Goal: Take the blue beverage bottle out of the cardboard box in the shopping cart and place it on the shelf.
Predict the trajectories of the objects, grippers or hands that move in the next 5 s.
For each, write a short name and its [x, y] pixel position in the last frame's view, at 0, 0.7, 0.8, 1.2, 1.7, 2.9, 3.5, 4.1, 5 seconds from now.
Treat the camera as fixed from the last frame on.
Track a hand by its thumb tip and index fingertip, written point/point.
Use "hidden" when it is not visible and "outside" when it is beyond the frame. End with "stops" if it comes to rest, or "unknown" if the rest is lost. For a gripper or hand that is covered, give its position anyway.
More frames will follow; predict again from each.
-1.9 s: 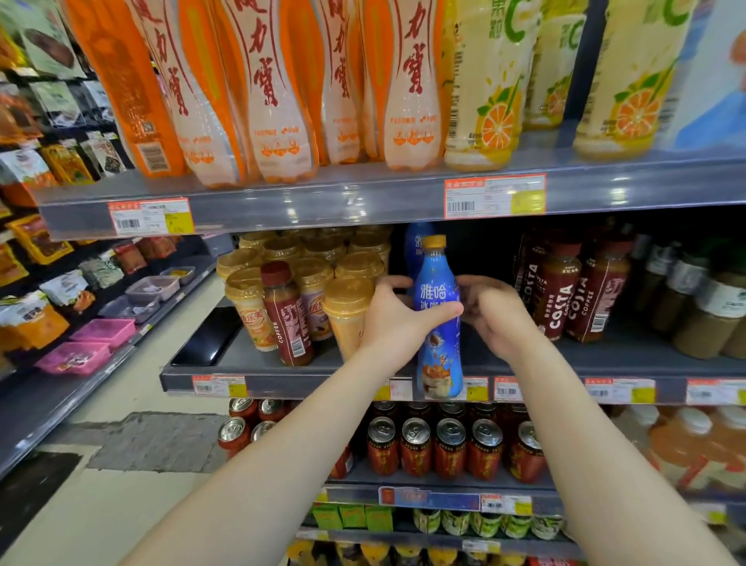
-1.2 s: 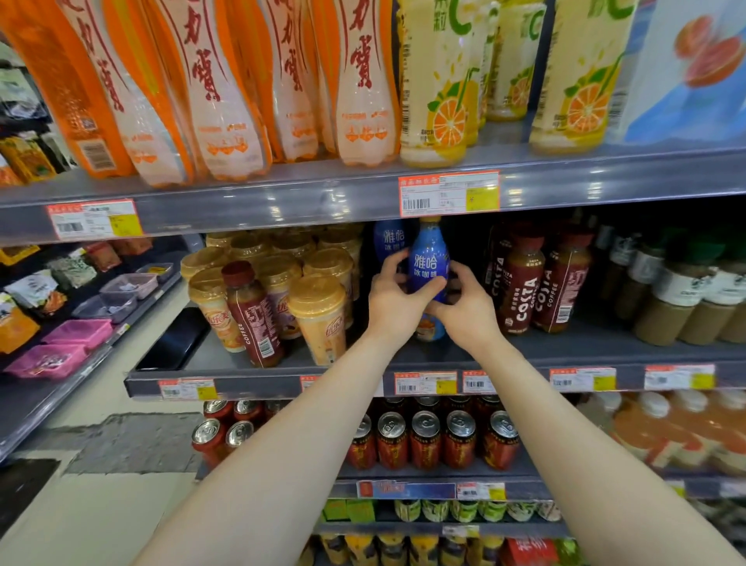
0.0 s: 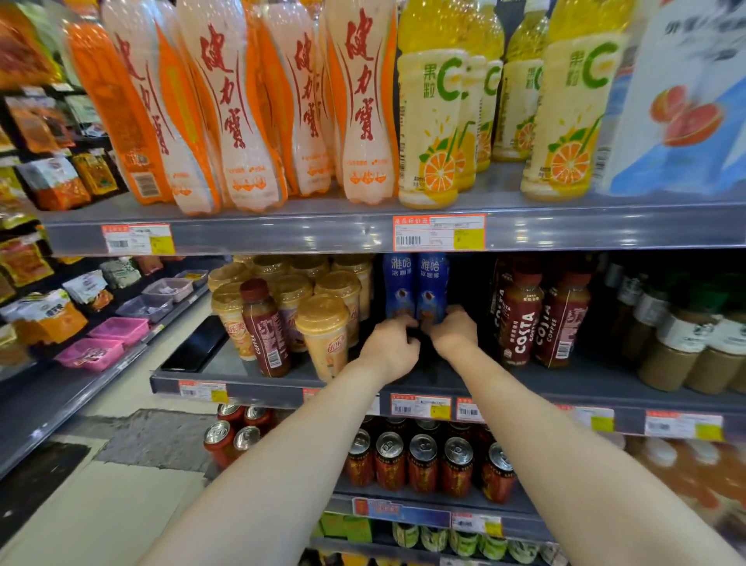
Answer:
left hand: [411, 342]/[413, 327] [420, 445]/[414, 421] [435, 507]/[429, 473] outside unknown
right hand: [422, 325]/[439, 316] [489, 441]/[486, 412] [522, 511]/[516, 471] outside unknown

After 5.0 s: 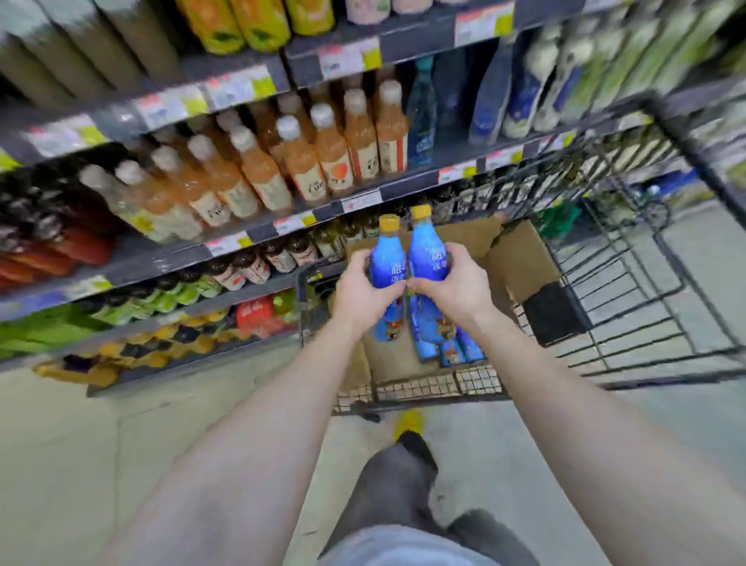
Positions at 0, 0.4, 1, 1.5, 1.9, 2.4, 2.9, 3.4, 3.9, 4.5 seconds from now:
blue bottle with yellow cap: [428, 268] [375, 347] outside outside outside outside outside outside outside outside
blue bottle with yellow cap: [388, 277] [276, 366] outside outside outside outside outside outside outside outside
left hand: [408, 287]/[378, 260] [309, 373]/[256, 326] outside outside outside outside outside outside outside outside
right hand: [408, 283]/[437, 253] [344, 371]/[385, 307] outside outside outside outside outside outside outside outside

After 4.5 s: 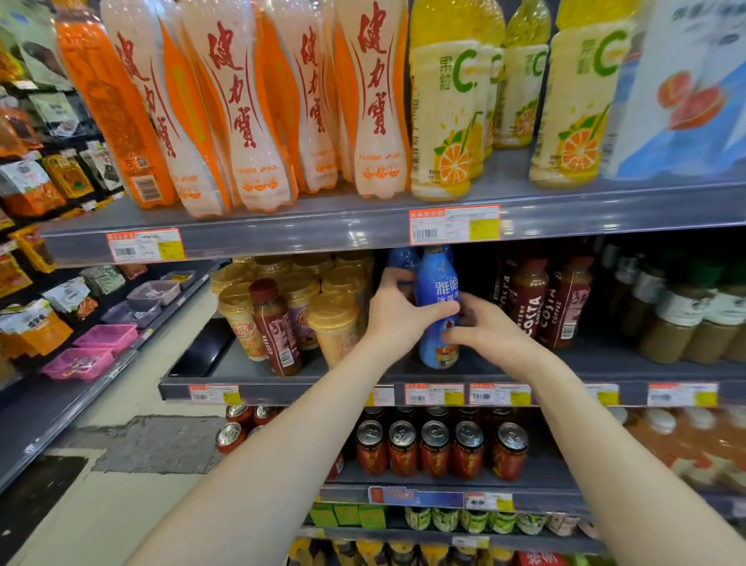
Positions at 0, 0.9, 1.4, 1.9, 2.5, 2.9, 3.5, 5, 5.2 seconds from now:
blue bottle with yellow cap: [437, 306] [437, 280] [437, 284] [437, 278] stops
left hand: [456, 308]/[415, 279] [419, 318]/[423, 292] [420, 337]/[422, 316] [446, 394]/[435, 367] outside outside outside outside outside
right hand: [445, 339]/[434, 306] [427, 307]/[443, 283] [435, 326]/[450, 315] [462, 372]/[459, 346] outside outside unknown

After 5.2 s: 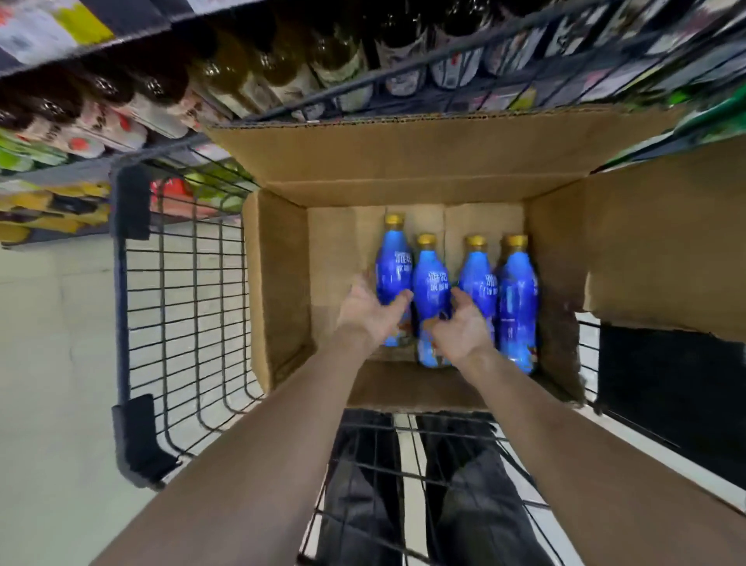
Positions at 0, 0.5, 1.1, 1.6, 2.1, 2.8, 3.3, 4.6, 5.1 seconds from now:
blue bottle with yellow cap: [431, 300] [422, 306] [418, 315] [329, 425] hidden hidden hidden hidden hidden
blue bottle with yellow cap: [394, 279] [387, 287] [357, 317] [153, 383] hidden hidden hidden hidden hidden
left hand: [410, 293]/[372, 276] [402, 302]/[382, 284] [376, 340]/[342, 313] [185, 482]/[104, 366] unknown
right hand: [425, 322]/[432, 296] [403, 315]/[433, 299] [391, 329]/[441, 302] [238, 499]/[346, 419] unknown

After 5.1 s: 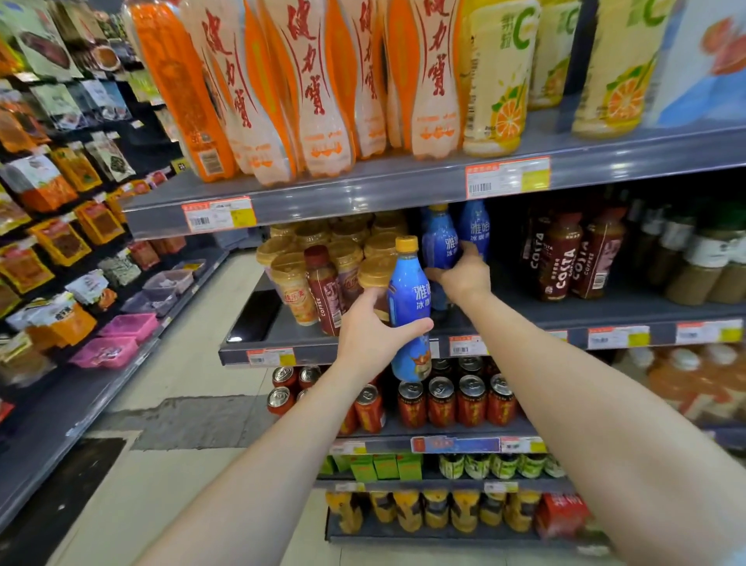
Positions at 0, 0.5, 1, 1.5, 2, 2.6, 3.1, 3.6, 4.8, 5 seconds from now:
blue bottle with yellow cap: [409, 309] [460, 287] [476, 266] [476, 256] stops
left hand: [431, 322]/[398, 296] [482, 293]/[453, 274] [486, 274]/[461, 260] [471, 270]/[461, 259] [466, 272]/[461, 256] [455, 312]/[445, 301] [526, 452]/[505, 428] outside outside outside
right hand: [424, 272]/[455, 251] [486, 308]/[456, 280] [473, 290]/[479, 251] [474, 278]/[486, 244] [472, 274]/[485, 239] [499, 302]/[499, 283] [604, 464]/[594, 429] outside outside outside

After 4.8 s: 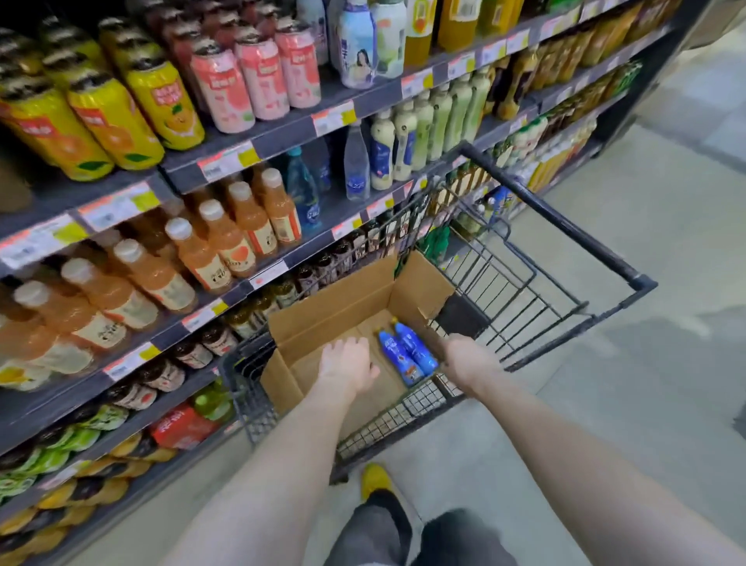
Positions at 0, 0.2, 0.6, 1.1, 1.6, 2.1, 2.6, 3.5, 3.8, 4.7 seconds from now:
blue bottle with yellow cap: [399, 356] [399, 356] [399, 356] [399, 356] [378, 366] [375, 363] [339, 331] [124, 502] outside hidden
blue bottle with yellow cap: [415, 347] [415, 347] [415, 347] [415, 347] [396, 354] [400, 346] [374, 314] [255, 412] outside hidden
left hand: [375, 360]/[360, 348] [382, 346]/[366, 338] [393, 337]/[378, 339] [396, 359]/[375, 357] [394, 363]/[374, 370] [390, 366]/[370, 365] [360, 343]/[331, 337] [203, 504]/[92, 517] outside unknown
right hand: [444, 360]/[440, 355] [441, 342]/[438, 339] [427, 334]/[424, 330] [410, 352]/[411, 344] [392, 359]/[396, 349] [390, 351]/[399, 339] [364, 326]/[375, 304] [230, 477]/[245, 372] outside unknown

